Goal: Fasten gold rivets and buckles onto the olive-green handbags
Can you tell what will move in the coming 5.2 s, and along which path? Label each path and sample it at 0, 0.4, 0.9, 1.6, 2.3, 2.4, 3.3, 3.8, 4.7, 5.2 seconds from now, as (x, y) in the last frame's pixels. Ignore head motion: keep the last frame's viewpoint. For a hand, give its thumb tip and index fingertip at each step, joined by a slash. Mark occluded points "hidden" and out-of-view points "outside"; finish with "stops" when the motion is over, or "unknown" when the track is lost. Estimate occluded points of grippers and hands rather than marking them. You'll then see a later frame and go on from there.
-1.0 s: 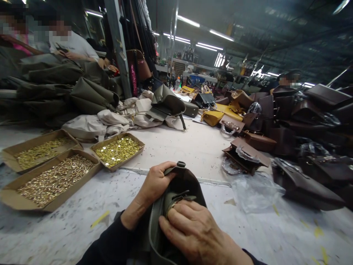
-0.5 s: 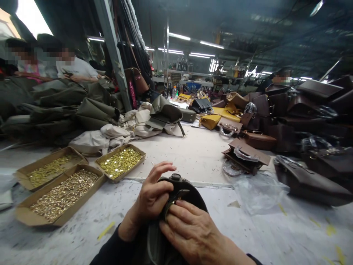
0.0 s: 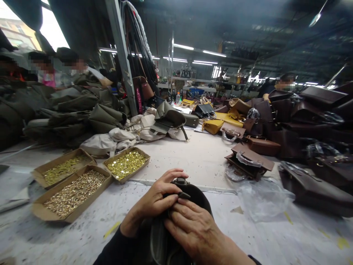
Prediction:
olive-green handbag: (171, 225) (170, 229) (177, 210) (175, 190) (176, 197) (173, 208) (172, 218) (172, 221) (175, 221) (169, 222)
small gold rivet cap: hidden hidden hidden hidden (130, 157) (133, 148) (179, 187) (178, 188) (181, 187) (174, 194)
left hand: (177, 198)/(185, 201) (179, 194)/(183, 196) (180, 197)/(182, 193) (177, 205)/(175, 211) (177, 202)/(180, 200) (178, 200)/(181, 195) (177, 190)/(182, 194) (176, 190)/(183, 193) (178, 191)/(186, 190) (168, 190)/(180, 190)
right hand: (171, 230)/(164, 224) (183, 212)/(175, 212) (160, 166)/(159, 167) (137, 173)/(136, 169) (131, 158)/(130, 159) (132, 151)/(132, 151) (182, 190)/(181, 191) (181, 190)/(180, 191) (184, 188)/(183, 190) (181, 194)/(175, 197)

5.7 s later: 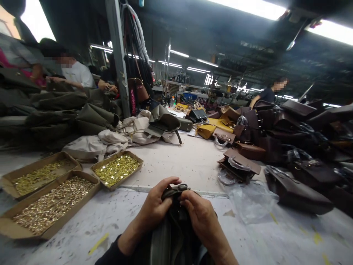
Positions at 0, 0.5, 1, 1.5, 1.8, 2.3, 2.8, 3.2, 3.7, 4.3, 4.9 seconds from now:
olive-green handbag: (174, 234) (183, 244) (195, 237) (190, 233) (182, 225) (170, 212) (166, 211) stops
left hand: (169, 198)/(178, 182) (175, 193)/(182, 185) (184, 197)/(199, 190) (188, 187)/(191, 183) (178, 176)/(175, 175) (171, 176)/(171, 176) (169, 178)/(172, 177) (168, 179)/(172, 178) stops
right hand: (186, 202)/(180, 203) (182, 216)/(181, 220) (188, 220)/(183, 228) (192, 207)/(182, 213) (182, 184)/(178, 188) (177, 184)/(172, 185) (174, 185)/(171, 186) (174, 186)/(171, 186) (172, 185)/(171, 184) (172, 184)/(171, 184) (172, 185)/(171, 190)

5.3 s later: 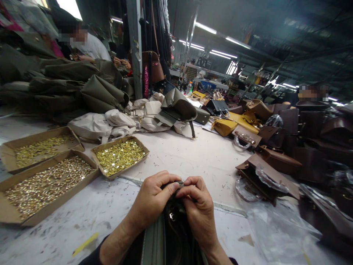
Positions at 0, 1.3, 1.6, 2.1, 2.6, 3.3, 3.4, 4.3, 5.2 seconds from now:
olive-green handbag: (169, 236) (180, 240) (181, 241) (185, 243) (185, 246) (179, 236) (179, 236) (177, 224) (173, 218)
left hand: (178, 184)/(184, 186) (172, 193)/(185, 182) (174, 193)/(186, 183) (176, 194)/(188, 186) (176, 195)/(185, 189) (167, 200)/(177, 190) (167, 200)/(177, 191) (171, 223)/(175, 212) (169, 215)/(174, 210)
right hand: (183, 194)/(177, 200) (190, 196)/(187, 188) (190, 195)/(185, 187) (188, 197)/(185, 186) (188, 197)/(186, 194) (190, 203)/(181, 187) (190, 203)/(182, 189) (187, 219)/(182, 209) (183, 215)/(178, 207)

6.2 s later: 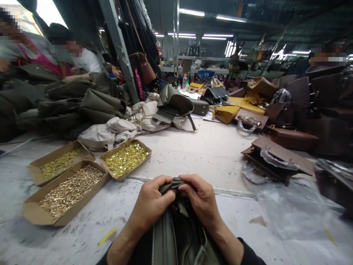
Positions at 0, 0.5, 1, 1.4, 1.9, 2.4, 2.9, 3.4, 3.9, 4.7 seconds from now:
olive-green handbag: (179, 230) (180, 230) (185, 230) (185, 230) (179, 228) (182, 225) (179, 221) (178, 221) (180, 220) (185, 227)
left hand: (171, 191)/(177, 186) (181, 191)/(179, 185) (183, 185)/(178, 181) (183, 186)/(181, 183) (180, 185)/(179, 181) stops
right hand: (182, 185)/(179, 181) (180, 180)/(180, 182) (183, 183)/(181, 177) (187, 184)/(186, 177) (186, 181)/(185, 182) (182, 187)/(180, 188) (185, 188)/(187, 198) (187, 190)/(189, 200) (186, 192)/(190, 202) (188, 188)/(189, 190)

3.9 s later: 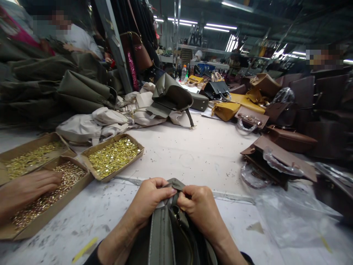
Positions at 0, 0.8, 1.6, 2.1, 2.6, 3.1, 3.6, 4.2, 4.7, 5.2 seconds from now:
olive-green handbag: (172, 232) (178, 240) (178, 235) (174, 229) (177, 233) (178, 236) (178, 236) (179, 240) (179, 241) (180, 245)
left hand: (177, 191)/(169, 193) (174, 193)/(168, 194) (174, 191)/(166, 193) (174, 191)/(167, 193) (173, 192)/(168, 190) (174, 191)/(167, 191) (177, 194)/(167, 196) (174, 191)/(169, 191) (174, 187)/(164, 184) (175, 197)/(168, 185)
right hand: (181, 197)/(184, 209) (183, 193)/(184, 195) (180, 193)/(184, 200) (181, 196)/(182, 198) (181, 193)/(180, 196) (180, 194)/(181, 197) (178, 196)/(179, 201) (174, 196)/(176, 184) (175, 197)/(172, 188) (176, 192)/(173, 186)

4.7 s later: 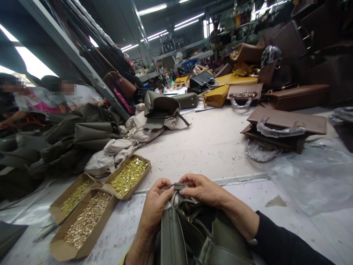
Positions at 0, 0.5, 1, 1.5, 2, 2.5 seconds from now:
olive-green handbag: (193, 232) (196, 236) (199, 235) (197, 233) (190, 227) (182, 224)
left hand: (176, 187)/(170, 187) (180, 195)/(173, 186) (174, 192)/(172, 197) (175, 190)/(176, 199) (177, 193)/(178, 191) (169, 203)/(172, 194)

